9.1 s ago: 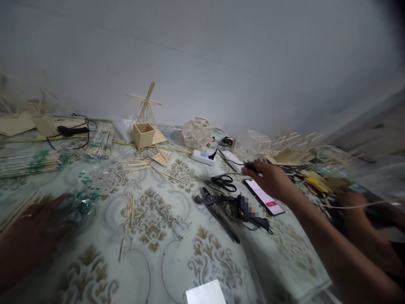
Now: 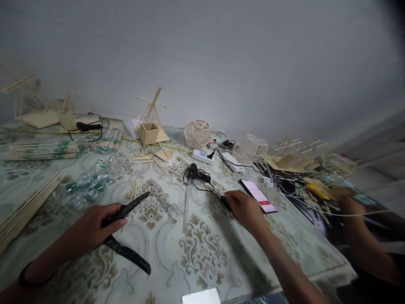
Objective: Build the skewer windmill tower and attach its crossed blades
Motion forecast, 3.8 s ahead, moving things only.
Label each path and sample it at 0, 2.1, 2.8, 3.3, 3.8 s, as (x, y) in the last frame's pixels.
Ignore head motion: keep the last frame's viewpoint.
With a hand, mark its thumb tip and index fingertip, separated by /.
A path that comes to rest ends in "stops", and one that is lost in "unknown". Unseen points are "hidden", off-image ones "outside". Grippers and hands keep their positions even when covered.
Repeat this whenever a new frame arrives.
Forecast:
black hot glue gun with cord: (199, 176) (222, 164) (222, 175) stops
black scissors: (227, 203) (233, 206) (233, 206) (229, 201) (249, 208)
right hand: (226, 196)/(224, 195) (222, 168)/(219, 169) (225, 173)/(226, 173) (232, 206)/(229, 199) (248, 214)/(248, 206)

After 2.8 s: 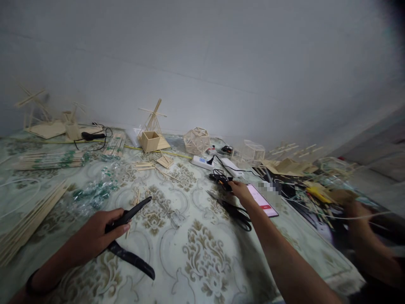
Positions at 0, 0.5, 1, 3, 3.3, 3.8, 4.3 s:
black long-handled cutting pliers: (118, 236) (119, 234) (128, 241) (311, 254) (287, 235) (287, 235) hidden
black scissors: (234, 211) (230, 207) (250, 213) (251, 217) stops
bunch of clear and green plastic wrappers: (95, 190) (95, 190) (95, 190) (75, 170) (56, 173) (62, 176) (60, 175)
left hand: (130, 223)/(117, 232) (131, 226)/(117, 235) (138, 229)/(126, 237) (89, 187)/(76, 180) (76, 188)/(56, 187) (83, 192)/(64, 180) (79, 189)/(65, 182)
right hand: (225, 179)/(226, 179) (233, 211)/(231, 205) (250, 219)/(250, 211) (262, 220)/(261, 221) (167, 212)/(167, 201) (178, 180)/(176, 180) (166, 172)/(164, 171)

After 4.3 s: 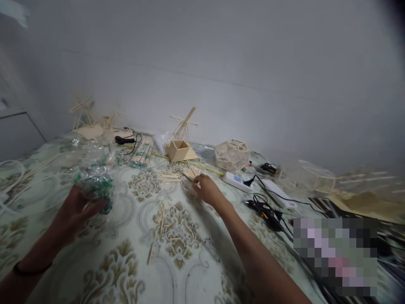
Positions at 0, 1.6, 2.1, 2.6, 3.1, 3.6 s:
bunch of clear and green plastic wrappers: (94, 181) (85, 179) (76, 175) (75, 175) (89, 178) (96, 180)
bunch of short wooden skewer offcuts: (178, 177) (163, 192) (189, 186) (172, 182) (196, 185) (193, 190)
left hand: (108, 198)/(97, 187) (98, 196)/(90, 184) (93, 191)/(82, 182) (91, 190)/(81, 184) (103, 195)/(92, 185) (108, 197)/(98, 185)
right hand: (194, 186)/(191, 185) (166, 200)/(165, 197) (181, 177)/(185, 183) (166, 185)/(168, 184) (188, 173)/(187, 181) (188, 195)/(193, 197)

